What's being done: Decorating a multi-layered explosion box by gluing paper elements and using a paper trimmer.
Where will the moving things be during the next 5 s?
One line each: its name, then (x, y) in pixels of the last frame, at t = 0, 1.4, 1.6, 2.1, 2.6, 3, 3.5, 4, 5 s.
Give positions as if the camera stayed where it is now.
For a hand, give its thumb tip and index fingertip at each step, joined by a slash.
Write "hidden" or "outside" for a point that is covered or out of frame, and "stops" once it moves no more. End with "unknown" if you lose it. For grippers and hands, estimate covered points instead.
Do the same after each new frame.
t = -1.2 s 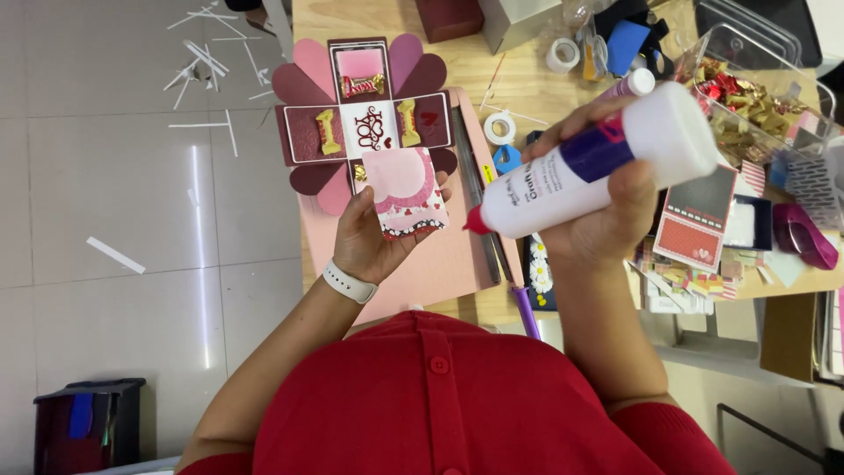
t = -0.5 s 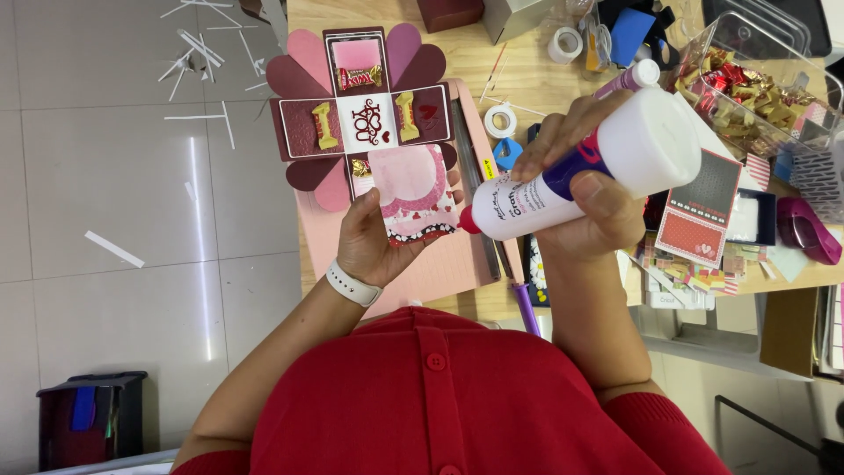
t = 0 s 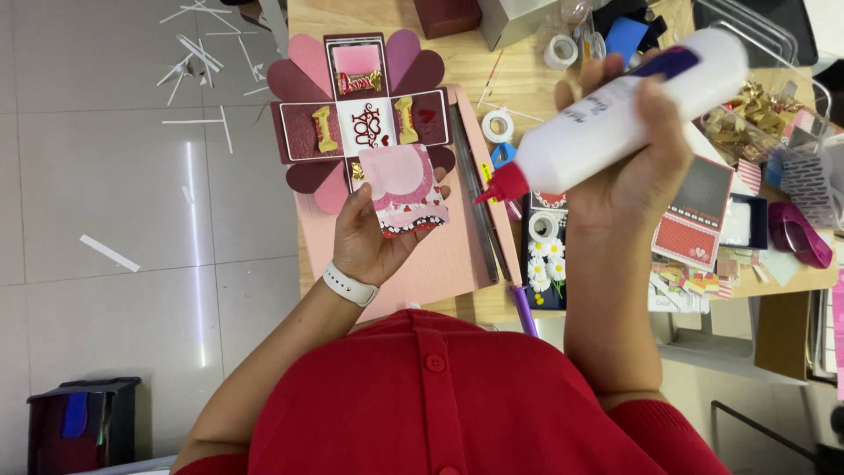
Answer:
white craft glue bottle with red nozzle: (622, 113) (600, 149) (584, 153) (578, 157) (571, 159) (553, 162) (529, 174) (529, 152) (531, 97)
pink heart-patterned paper: (402, 189) (411, 184) (412, 186) (410, 189) (410, 188) (412, 189) (416, 184) (423, 192) (436, 204)
left hand: (370, 184)/(421, 157) (374, 183)/(430, 158) (376, 184)/(430, 162) (374, 186)/(430, 162) (376, 187)/(421, 161) (382, 186)/(421, 157) (393, 186)/(426, 161) (403, 193)/(439, 169) (417, 212)/(453, 175)
right hand: (641, 91)/(652, 60) (573, 157)/(613, 94) (561, 159)/(592, 102) (552, 164)/(584, 112) (545, 167)/(576, 115) (523, 178)/(556, 118) (497, 193)/(530, 128) (496, 167)/(526, 103) (502, 94)/(541, 41)

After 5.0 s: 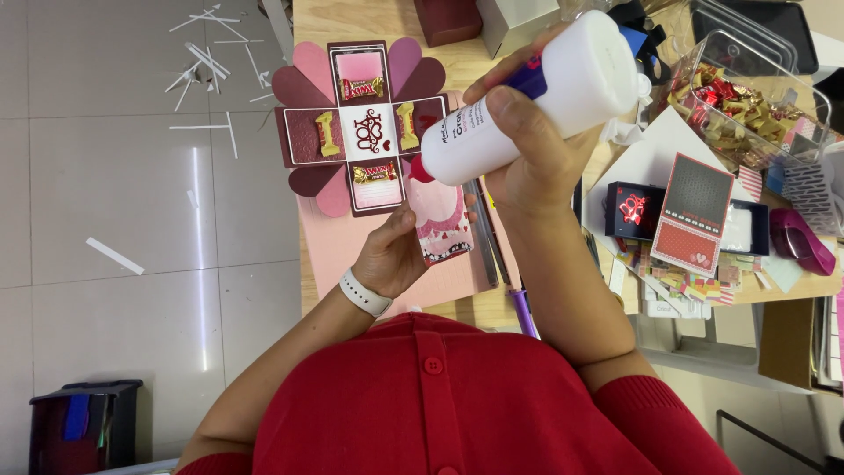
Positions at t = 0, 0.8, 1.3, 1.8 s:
white craft glue bottle with red nozzle: (525, 103) (565, 104) (572, 108) (566, 136)
left hand: (416, 215)/(452, 180) (408, 215)/(451, 183) (403, 212)/(449, 179) (398, 206)/(437, 175)
right hand: (497, 100)/(534, 51) (542, 97)/(580, 60) (552, 96)/(591, 63) (543, 132)/(578, 93)

